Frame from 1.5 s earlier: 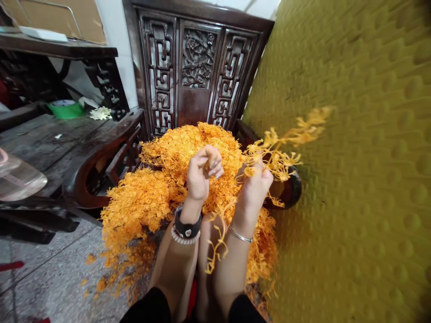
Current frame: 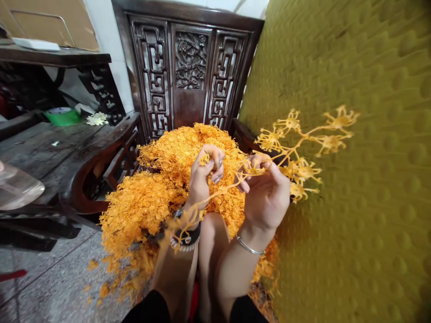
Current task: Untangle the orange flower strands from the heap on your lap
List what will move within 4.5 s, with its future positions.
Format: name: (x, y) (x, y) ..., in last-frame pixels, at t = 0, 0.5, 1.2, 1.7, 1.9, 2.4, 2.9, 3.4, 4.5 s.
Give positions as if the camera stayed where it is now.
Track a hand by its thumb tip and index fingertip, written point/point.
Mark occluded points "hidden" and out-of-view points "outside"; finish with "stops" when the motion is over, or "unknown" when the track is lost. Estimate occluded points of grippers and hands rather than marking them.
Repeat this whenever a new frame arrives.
long orange flower sprig: (263, 169) (259, 175) (253, 171) (256, 170) (260, 168) (251, 165) (259, 165) (260, 169) (253, 168)
left hand: (217, 160)/(216, 168) (224, 174)/(222, 184) (237, 173)/(246, 165) (252, 181)/(250, 176) (252, 174)/(246, 190) (239, 162)/(229, 157) (250, 179)/(249, 159) (239, 160)/(240, 173) (244, 163)/(249, 167)
right hand: (272, 162)/(257, 168) (254, 168)/(245, 167) (256, 166)/(248, 168) (255, 166)/(244, 166) (262, 165)/(234, 160) (250, 157)/(235, 153) (257, 162)/(247, 150) (264, 158)/(246, 150) (258, 155)/(243, 159)

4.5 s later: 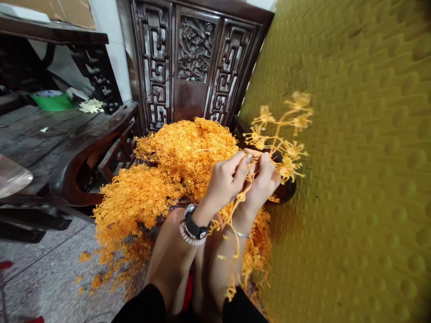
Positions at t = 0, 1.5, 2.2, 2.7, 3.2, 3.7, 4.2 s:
long orange flower sprig: (259, 166) (260, 189) (254, 168) (242, 169) (247, 162) (253, 163) (255, 170)
left hand: (251, 160)/(254, 165) (228, 149)/(228, 172) (253, 165)/(251, 165) (233, 152)/(226, 168) (218, 145)/(225, 145) (248, 161)/(244, 161) (243, 153)/(238, 161)
right hand: (265, 153)/(249, 156) (257, 150)/(243, 146) (255, 151)/(237, 144) (253, 149)/(233, 140) (256, 148)/(239, 155) (252, 155)/(245, 150) (240, 163)/(239, 165)

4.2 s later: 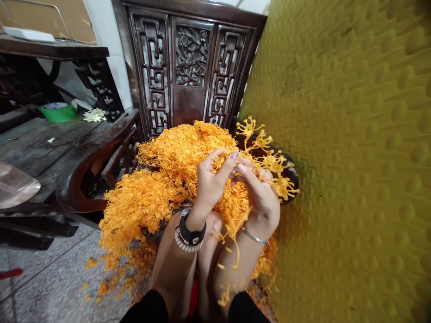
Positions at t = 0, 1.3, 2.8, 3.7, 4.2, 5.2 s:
long orange flower sprig: (253, 170) (265, 171) (271, 192) (238, 185) (243, 184) (229, 196)
left hand: (239, 154)/(235, 163) (234, 159)/(241, 166) (241, 163)/(240, 182) (221, 151)/(217, 165) (225, 151)/(222, 174) (201, 150)/(214, 161)
right hand: (237, 165)/(236, 167) (263, 161)/(259, 170) (258, 162)/(254, 167) (222, 177)/(220, 183) (263, 157)/(260, 182) (204, 185)/(229, 197)

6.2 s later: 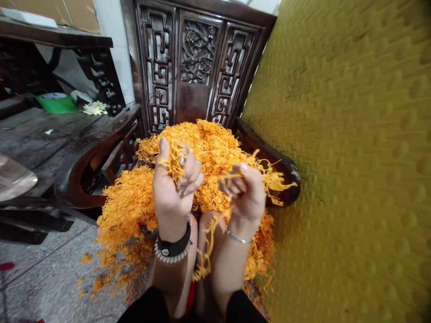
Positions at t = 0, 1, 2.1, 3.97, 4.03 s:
long orange flower sprig: (239, 184) (242, 162) (279, 182) hidden hidden
left hand: (164, 132)/(179, 164) (243, 169)/(226, 178) (247, 169)/(241, 187) (129, 202)/(116, 187) (130, 205)/(114, 188)
right hand: (240, 163)/(247, 189) (238, 155)/(233, 159) (286, 184)/(281, 216) unknown

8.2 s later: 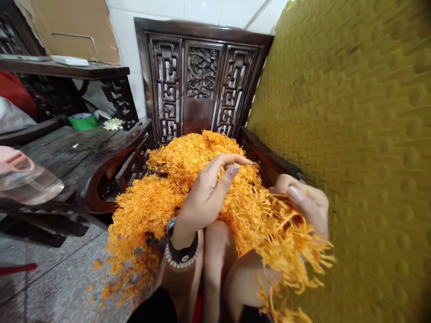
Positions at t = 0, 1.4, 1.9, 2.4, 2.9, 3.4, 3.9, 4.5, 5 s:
tangled bunch of orange flower strands: (279, 229) hidden (242, 205) (233, 205) (258, 230) hidden hidden hidden hidden
short orange flower sprig: hidden hidden hidden hidden (295, 177) (251, 170) (247, 172) (286, 178) (276, 173)
left hand: (238, 166)/(250, 163) (212, 149)/(223, 153) (230, 161)/(232, 160) (230, 165)/(235, 164) (154, 144)/(160, 161) (208, 147)/(219, 167) (244, 162)/(230, 187) (197, 146)/(203, 175) (268, 193)/(252, 188)

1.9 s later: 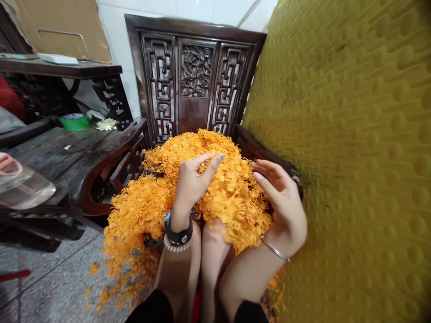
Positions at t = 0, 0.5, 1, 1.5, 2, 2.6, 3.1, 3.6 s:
tangled bunch of orange flower strands: (236, 202) (227, 202) (252, 226) hidden hidden hidden hidden hidden
short orange flower sprig: hidden hidden (286, 172) (244, 167) (240, 169) (277, 174) (267, 169) (281, 176)
left hand: (223, 159)/(225, 158) (223, 162)/(229, 162) (146, 144)/(153, 161) (201, 145)/(212, 165) (236, 159)/(224, 185) (189, 144)/(196, 173) (260, 189)/(245, 185) (253, 176)/(238, 180)
right hand: (259, 173)/(261, 163) (219, 174)/(223, 182) (278, 161)/(263, 187) (245, 161)/(245, 181) (244, 162)/(248, 187) (299, 160)/(275, 188) (303, 171)/(266, 170) (296, 165)/(280, 175)

